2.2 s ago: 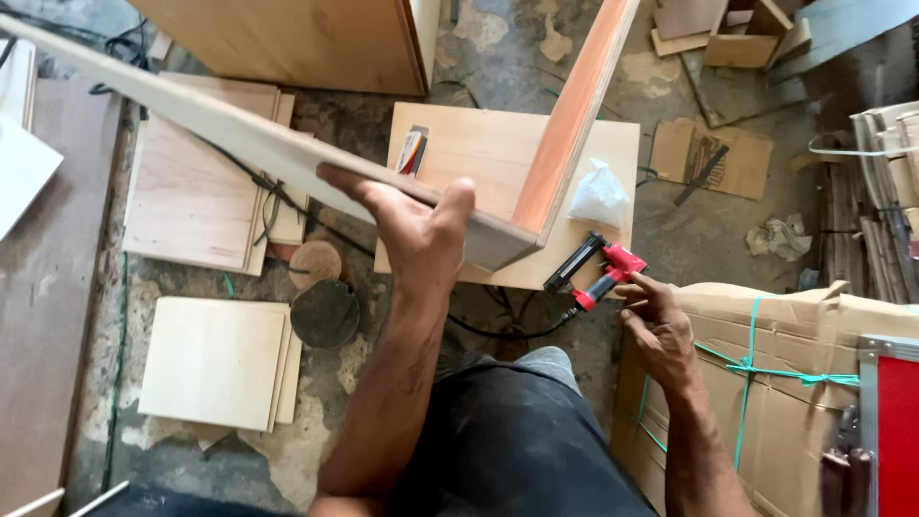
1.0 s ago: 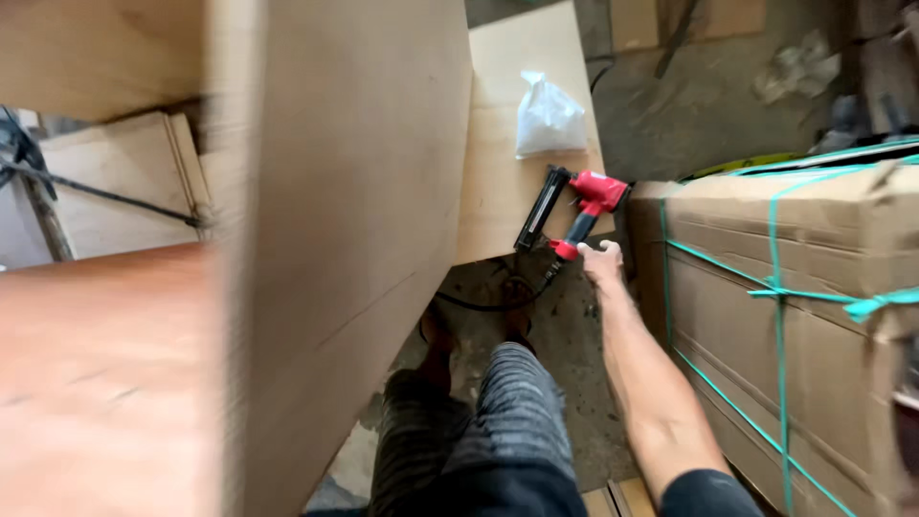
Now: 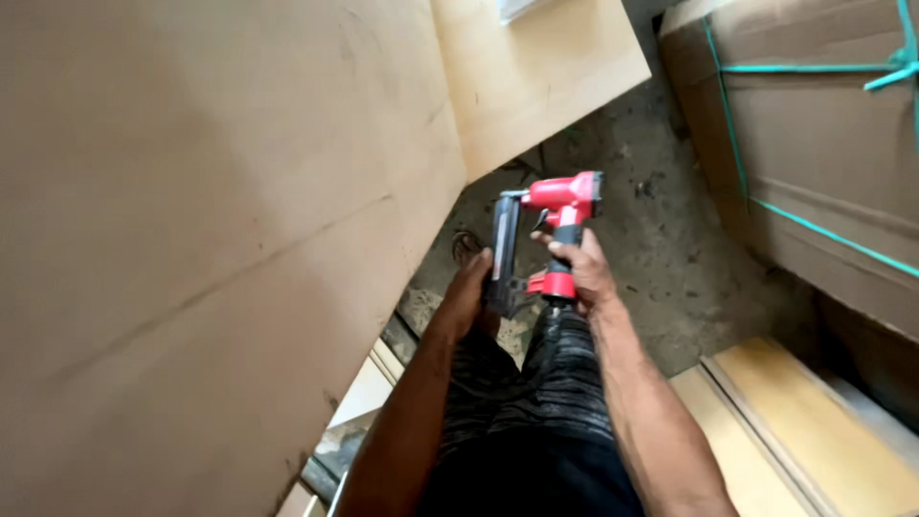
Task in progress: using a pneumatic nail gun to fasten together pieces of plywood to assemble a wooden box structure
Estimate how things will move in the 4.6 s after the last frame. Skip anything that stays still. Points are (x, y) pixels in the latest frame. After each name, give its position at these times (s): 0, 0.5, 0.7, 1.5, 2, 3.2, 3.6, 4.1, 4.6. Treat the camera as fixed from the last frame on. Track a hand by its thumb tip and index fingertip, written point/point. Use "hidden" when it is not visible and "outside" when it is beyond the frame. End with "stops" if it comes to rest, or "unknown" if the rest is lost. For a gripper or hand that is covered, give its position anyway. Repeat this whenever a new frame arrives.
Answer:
red and black pneumatic nail gun: (546, 234) (559, 236) (554, 236) (531, 211) stops
left hand: (495, 243)/(497, 242) (523, 263)/(521, 249) (512, 249)/(504, 232) (490, 215)/(462, 194) (484, 215)/(461, 194) (487, 215)/(470, 197) (489, 215)/(478, 200) stops
right hand: (550, 248)/(561, 231) (567, 236)/(570, 236) (559, 241)/(561, 236) (540, 218)/(536, 195) (532, 219)/(531, 191) (531, 223)/(530, 204) stops

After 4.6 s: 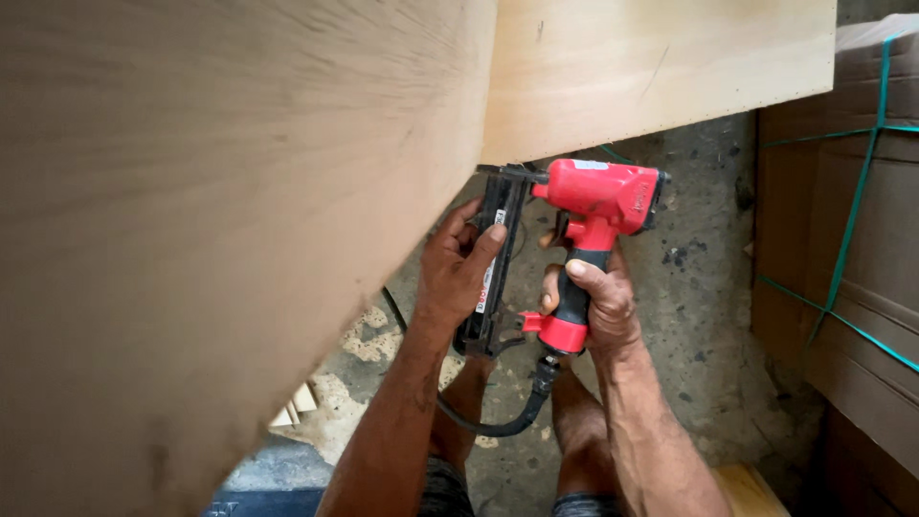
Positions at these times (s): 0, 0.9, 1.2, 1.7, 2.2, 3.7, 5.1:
red and black pneumatic nail gun: (561, 246) (563, 254) (563, 254) (568, 263) (566, 262) (579, 283) (595, 296)
left hand: (495, 230)/(484, 201) (488, 236)/(479, 206) (489, 236)/(480, 205) (489, 244)/(479, 210) (487, 242)/(481, 211) (484, 256)/(477, 221) (492, 271)/(483, 229)
right hand: (571, 268)/(576, 227) (573, 276)/(578, 226) (571, 287)/(576, 245) (579, 288)/(584, 233) (577, 291)/(584, 243) (587, 315)/(595, 251) (608, 336)/(612, 272)

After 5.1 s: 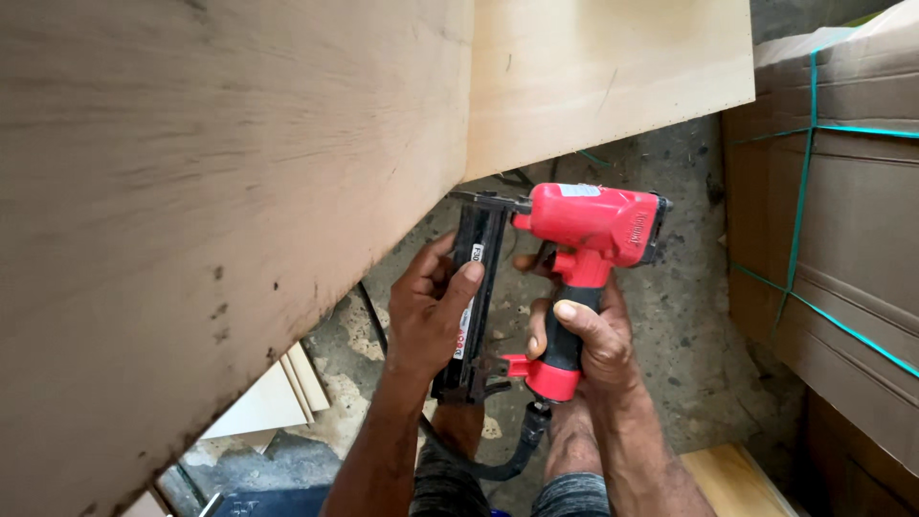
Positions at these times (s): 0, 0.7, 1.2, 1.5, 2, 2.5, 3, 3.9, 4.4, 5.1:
red and black pneumatic nail gun: (550, 279) (546, 280) (550, 290) (550, 289) (557, 297) (554, 307) (552, 310) (542, 311) (497, 314) (584, 297)
L-shaped plywood panel assembly: (215, 201) (215, 201) (215, 201) (215, 201) (215, 201) (215, 201) (215, 201) (215, 201) (215, 201) outside
left hand: (471, 263)/(464, 231) (466, 266)/(459, 232) (458, 277)/(454, 245) (453, 279)/(450, 248) (464, 284)/(457, 246) (452, 292)/(447, 253) stops
right hand: (558, 307)/(561, 259) (559, 305)/(558, 251) (561, 321)/(563, 264) (560, 322)/(561, 265) (570, 330)/(568, 272) (567, 347)/(567, 276) (565, 349)/(563, 290) (557, 347)/(549, 291) (529, 339)/(495, 293) (596, 319)/(587, 267)

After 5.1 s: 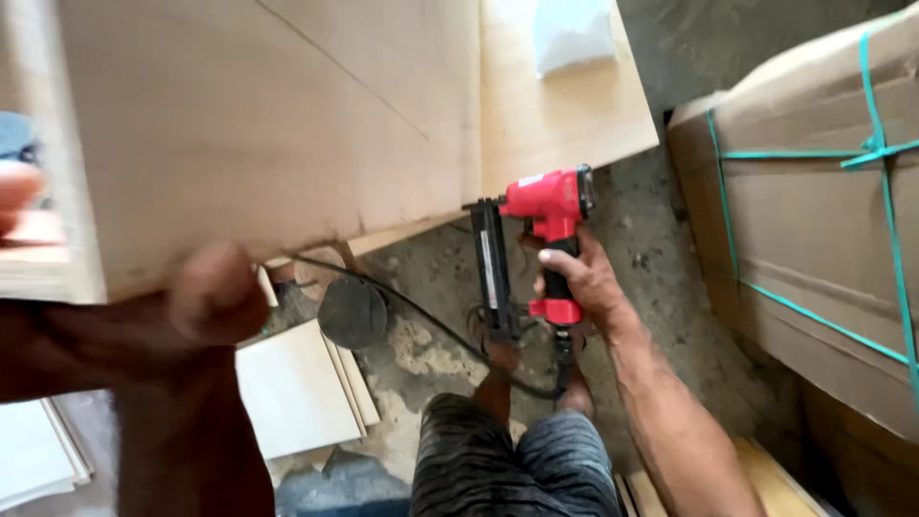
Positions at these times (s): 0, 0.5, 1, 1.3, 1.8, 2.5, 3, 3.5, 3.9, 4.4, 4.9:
red and black pneumatic nail gun: (534, 247) (508, 231) (531, 258) (530, 259) (524, 263) (508, 239) (588, 192) (643, 306) (671, 391) (698, 442) (740, 468)
L-shaped plywood panel assembly: (244, 144) (287, 154) (248, 202) (256, 197) (278, 186) (350, 159) (328, 141) (331, 150) (314, 157) stops
left hand: (209, 263)/(68, 273) (291, 271)/(150, 315) (242, 310)/(163, 327) (242, 313)/(40, 230) (255, 263)/(36, 222) (310, 251)/(11, 195) (205, 322)/outside (270, 348)/outside outside/(561, 408) outside/(595, 486) outside/(593, 507)
right hand: (539, 254)/(536, 235) (513, 235)/(514, 217) (551, 265)/(535, 251) (550, 268)/(533, 250) (546, 270)/(530, 242) (498, 257)/(515, 218) (587, 214)/(594, 160) (657, 329)/(637, 312) (682, 407)/(675, 362) (705, 468)/(691, 408) (748, 479)/(736, 417)

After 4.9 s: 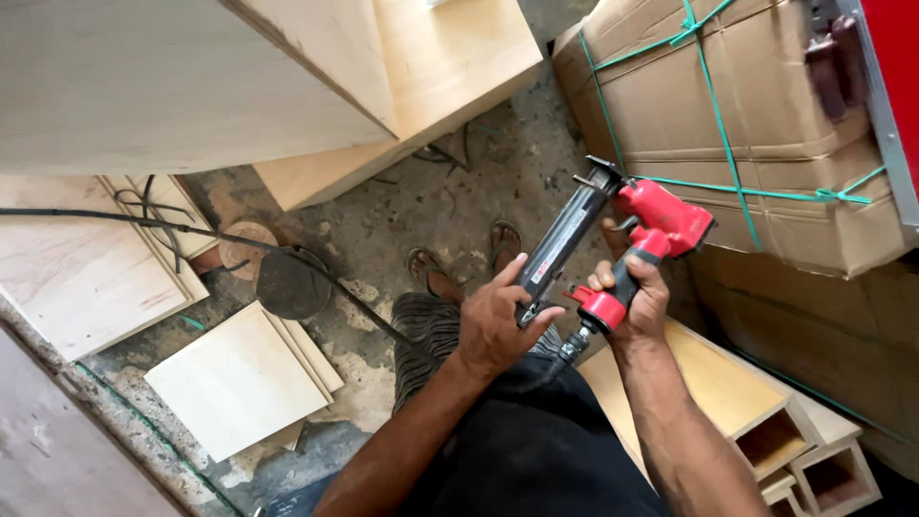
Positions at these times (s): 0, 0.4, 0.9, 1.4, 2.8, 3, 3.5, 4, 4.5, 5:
red and black pneumatic nail gun: (620, 248) (653, 244) (634, 245) (639, 247) (627, 253) (600, 258) (530, 238) (476, 162) (486, 160) (500, 147)
left hand: (562, 315)/(527, 304) (583, 353)/(548, 333) (578, 325)/(561, 316) (570, 310)/(547, 297) (571, 321)/(538, 270) (560, 332)/(520, 267) (455, 276)/(446, 250) (429, 201)/(425, 192) (443, 206)/(450, 217) (443, 180)/(434, 153)
right hand: (630, 264)/(617, 227) (679, 256)/(668, 255) (661, 258)/(646, 227) (654, 261)/(647, 244) (631, 269)/(617, 260) (599, 278)/(580, 244) (534, 253)/(532, 237) (483, 167)/(482, 146) (479, 166)/(465, 168) unknown

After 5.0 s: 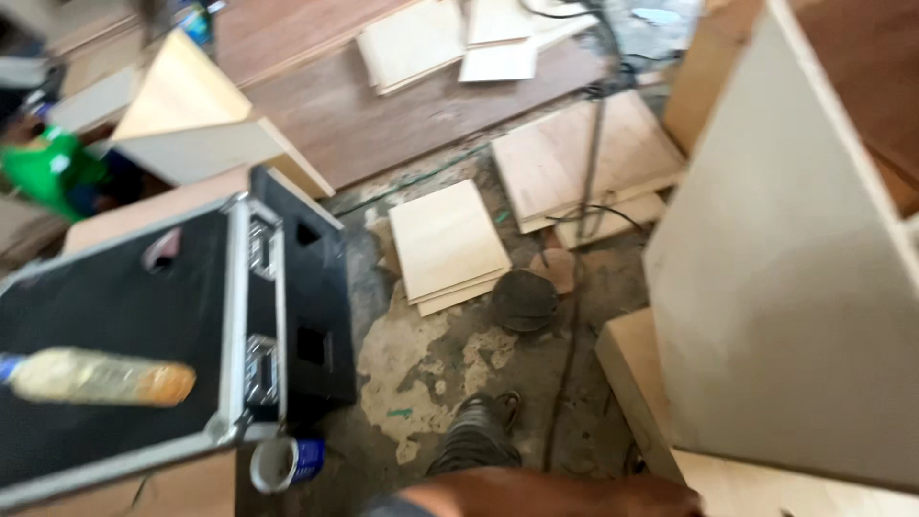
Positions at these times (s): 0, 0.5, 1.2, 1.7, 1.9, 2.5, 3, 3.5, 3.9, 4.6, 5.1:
left hand: outside/(711, 516) outside outside/(730, 498) (708, 505)/(721, 480) (711, 504)/(724, 479) (714, 500)/(728, 476) (715, 504)/(731, 480) (719, 501)/(732, 477) (716, 500)/(731, 476) (726, 504)/(741, 479) (727, 505)/(742, 480)

